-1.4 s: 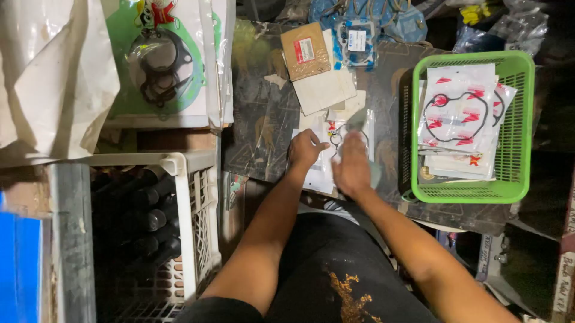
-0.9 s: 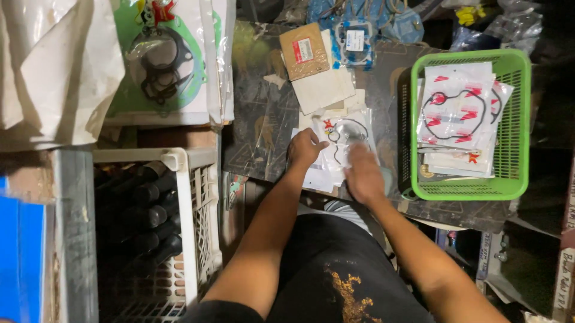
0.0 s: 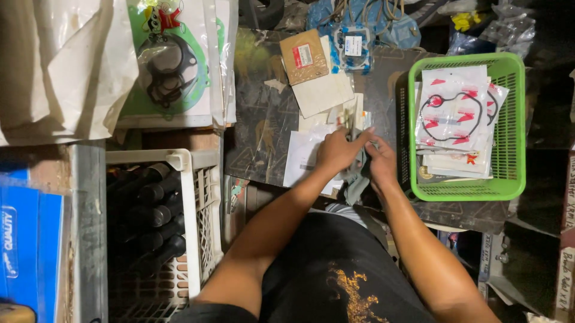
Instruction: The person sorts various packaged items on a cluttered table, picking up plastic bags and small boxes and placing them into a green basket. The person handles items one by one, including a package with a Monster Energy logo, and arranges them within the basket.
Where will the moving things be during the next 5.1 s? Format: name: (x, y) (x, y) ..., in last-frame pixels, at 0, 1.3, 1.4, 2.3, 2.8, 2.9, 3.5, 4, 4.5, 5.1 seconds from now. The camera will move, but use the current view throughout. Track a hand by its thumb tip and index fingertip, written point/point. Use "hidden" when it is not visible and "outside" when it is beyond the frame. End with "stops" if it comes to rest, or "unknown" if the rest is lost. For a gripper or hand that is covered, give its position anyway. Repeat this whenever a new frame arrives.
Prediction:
grey-green cloth: (357, 175) (326, 111) (333, 112) (374, 148) (356, 151) stops
white GRS gasket packet: (351, 127) (346, 140) (345, 140) (346, 143) (340, 144) (337, 140) (425, 103) (515, 97) stops
left hand: (373, 133)/(352, 138) (328, 160)/(321, 127) (329, 167)/(321, 124) (316, 147)/(322, 125) (320, 130)/(317, 126) (315, 125)/(313, 121) (291, 124)/(300, 128) (298, 130)/(303, 132) (347, 138)/(345, 132) (440, 128)/(431, 126)
right hand: (367, 143)/(365, 136) (317, 144)/(318, 120) (325, 151)/(332, 122) (371, 158)/(377, 136) (354, 148)/(368, 131) (354, 145)/(368, 130) (404, 134)/(394, 133) (374, 139)/(369, 140) (379, 134)/(374, 131) (472, 146)/(469, 142)

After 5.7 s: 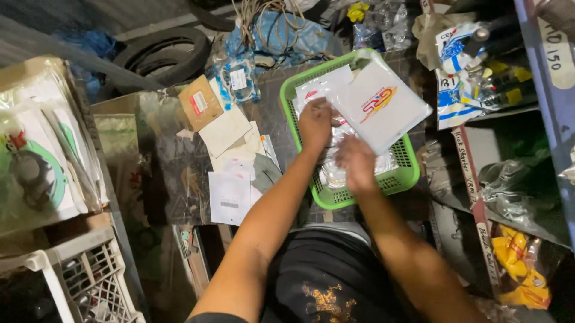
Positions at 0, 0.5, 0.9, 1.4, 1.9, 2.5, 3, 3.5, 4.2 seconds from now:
white GRS gasket packet: (376, 102) (340, 104) (341, 106) (333, 109) (335, 111) (335, 113) (330, 118) (338, 110) (338, 110)
clear gasket packet with blue print: (237, 83) (237, 83) (237, 83) (237, 83) (237, 83) (237, 83) (237, 83) (237, 83) (215, 101)
left hand: (327, 107)/(325, 101) (315, 121)/(292, 108) (323, 122)/(296, 112) (326, 120)/(298, 119) (325, 126)/(296, 122) (328, 123)/(304, 123) (304, 128)/(294, 122) (220, 127)/(214, 122) (210, 117)/(207, 122)
right hand: (351, 137)/(348, 139) (357, 116)/(371, 92) (350, 120)/(360, 103) (345, 131)/(364, 110) (352, 134)/(374, 112) (355, 126)/(373, 108) (326, 127)/(335, 109) (246, 114)/(255, 101) (234, 113)/(241, 112)

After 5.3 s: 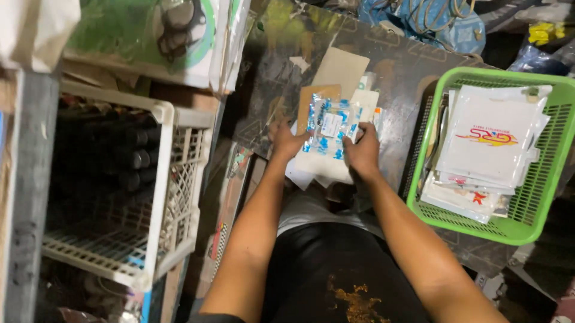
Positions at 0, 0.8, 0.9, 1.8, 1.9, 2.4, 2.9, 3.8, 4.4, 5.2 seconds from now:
grey-green cloth: hidden (383, 143) (384, 140) (342, 130) (333, 136) (356, 125) (336, 140) (334, 121) (333, 128) (330, 141)
clear gasket packet with blue print: (332, 127) (337, 118) (338, 118) (348, 137) (344, 145) (334, 145) (343, 140) stops
cream flat packet: (323, 157) (338, 149) (338, 149) hidden hidden hidden hidden hidden hidden hidden
left hand: (310, 130)/(287, 116) (308, 132)/(300, 114) (319, 130)/(317, 123) (329, 146)/(326, 116) (322, 154)/(333, 121) (323, 159)/(328, 121) (327, 162)/(331, 121) (323, 154)/(328, 115) (325, 154)/(326, 119) (330, 163)/(325, 115)
right hand: (342, 139)/(357, 126) (385, 148)/(391, 134) (388, 148)/(395, 131) (350, 145)/(357, 127) (321, 155)/(328, 141) (341, 148)/(355, 132) (332, 160)/(326, 143) (323, 145)/(328, 124) (320, 150)/(325, 133) (314, 172)/(324, 143)

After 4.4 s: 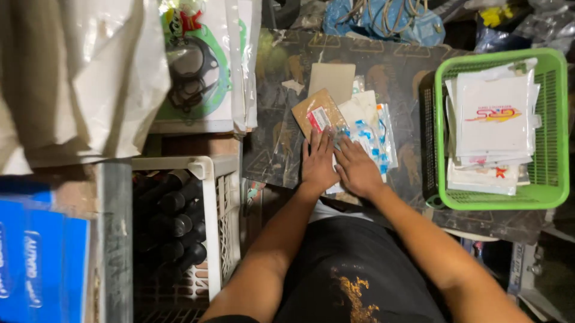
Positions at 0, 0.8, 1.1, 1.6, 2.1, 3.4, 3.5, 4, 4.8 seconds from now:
grey-green cloth: (341, 141) (344, 155) (345, 156) (385, 149) (366, 142) (408, 127) (404, 124) (366, 122) (362, 121)
clear gasket packet with blue print: (362, 147) (360, 147) (360, 144) (356, 158) (341, 164) (372, 152) (365, 153) (349, 144) (347, 145)
left hand: (340, 169)/(332, 134) (348, 176)/(331, 131) (350, 172)/(333, 129) (357, 158)/(341, 133) (377, 168)/(358, 139) (361, 131)/(350, 124) (358, 145)/(355, 147) (334, 141)/(337, 145) (332, 141)/(333, 143)
right hand: (335, 166)/(334, 148) (337, 189)/(338, 158) (345, 185)/(343, 160) (383, 147)/(388, 137) (378, 138)/(374, 141) (391, 131)/(401, 131) (392, 128)/(401, 125) (355, 142)/(369, 126) (343, 147)/(360, 128)

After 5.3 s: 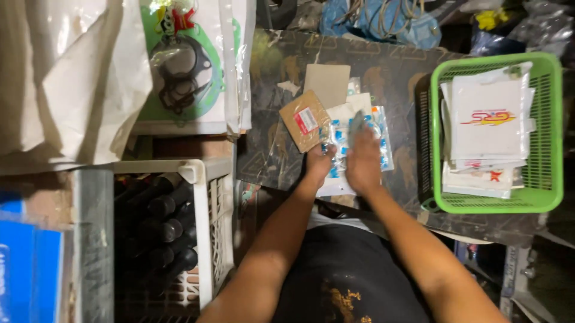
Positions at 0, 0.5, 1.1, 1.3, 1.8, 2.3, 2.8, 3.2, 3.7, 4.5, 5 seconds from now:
grey-green cloth: (358, 126) (363, 137) (347, 154) (356, 142) (384, 141) (390, 146) (397, 151) (397, 151) (386, 154) (344, 149) (339, 134)
clear gasket packet with blue print: (347, 146) (349, 149) (349, 150) (349, 147) (350, 146) (393, 137) (460, 171) (472, 172) stops
brown gasket packet with red label: (306, 120) (306, 120) (306, 120) (306, 120) (306, 120) (306, 120) (306, 120) (306, 120) (306, 120) (341, 136) (331, 144)
cream flat packet: hidden hidden hidden hidden hidden (339, 152) (339, 152) (339, 152) (346, 145) (315, 132) (315, 132)
left hand: (333, 144)/(333, 146) (336, 149)/(337, 150) (335, 144)/(334, 145) (333, 145)/(333, 147) (334, 145)/(335, 145) (377, 136)/(377, 130) (459, 158)/(458, 155) (476, 174)/(487, 153) (353, 156)/(352, 145) (336, 164)/(319, 143) (328, 176)/(324, 148)
right hand: (348, 149)/(354, 130) (352, 165)/(358, 146) (350, 175)/(347, 159) (355, 168)/(355, 151) (374, 160)/(381, 150) (444, 141)/(420, 141) (481, 170)/(512, 157) (481, 176)/(500, 156) (388, 174)/(389, 147) (349, 176)/(342, 148) (335, 154)/(337, 134)

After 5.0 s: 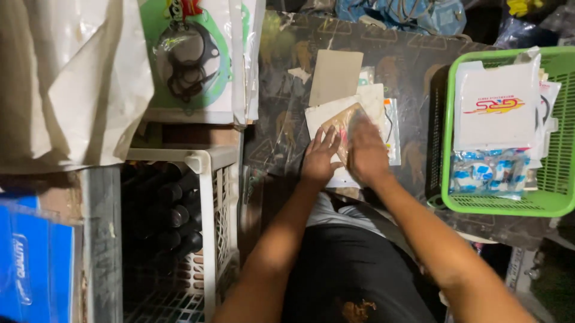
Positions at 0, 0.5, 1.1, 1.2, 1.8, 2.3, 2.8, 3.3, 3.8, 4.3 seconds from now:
grey-green cloth: (357, 123) (356, 114) (355, 144) (351, 150) (367, 151) (358, 153) (361, 151) (363, 148) (365, 145) (379, 151)
brown gasket packet with red label: (347, 133) (345, 138) (356, 135) (355, 135) (356, 142) (353, 151) (358, 148) (358, 142) (361, 138) (360, 135)
left hand: (342, 166)/(339, 137) (346, 167)/(342, 140) (345, 164)/(338, 139) (343, 164)/(337, 138) (354, 130)/(349, 120) (343, 157)/(331, 143) (339, 165)/(335, 131) (344, 168)/(342, 124) (344, 172)/(341, 127) (350, 159)/(337, 132)
right hand: (351, 144)/(354, 123) (350, 134)/(356, 111) (354, 161)/(351, 141) (356, 167)/(349, 149) (373, 145)/(367, 137) (362, 170)/(352, 147) (328, 171)/(333, 141) (339, 152)/(352, 123) (356, 161)/(369, 134) (369, 163)/(379, 137)

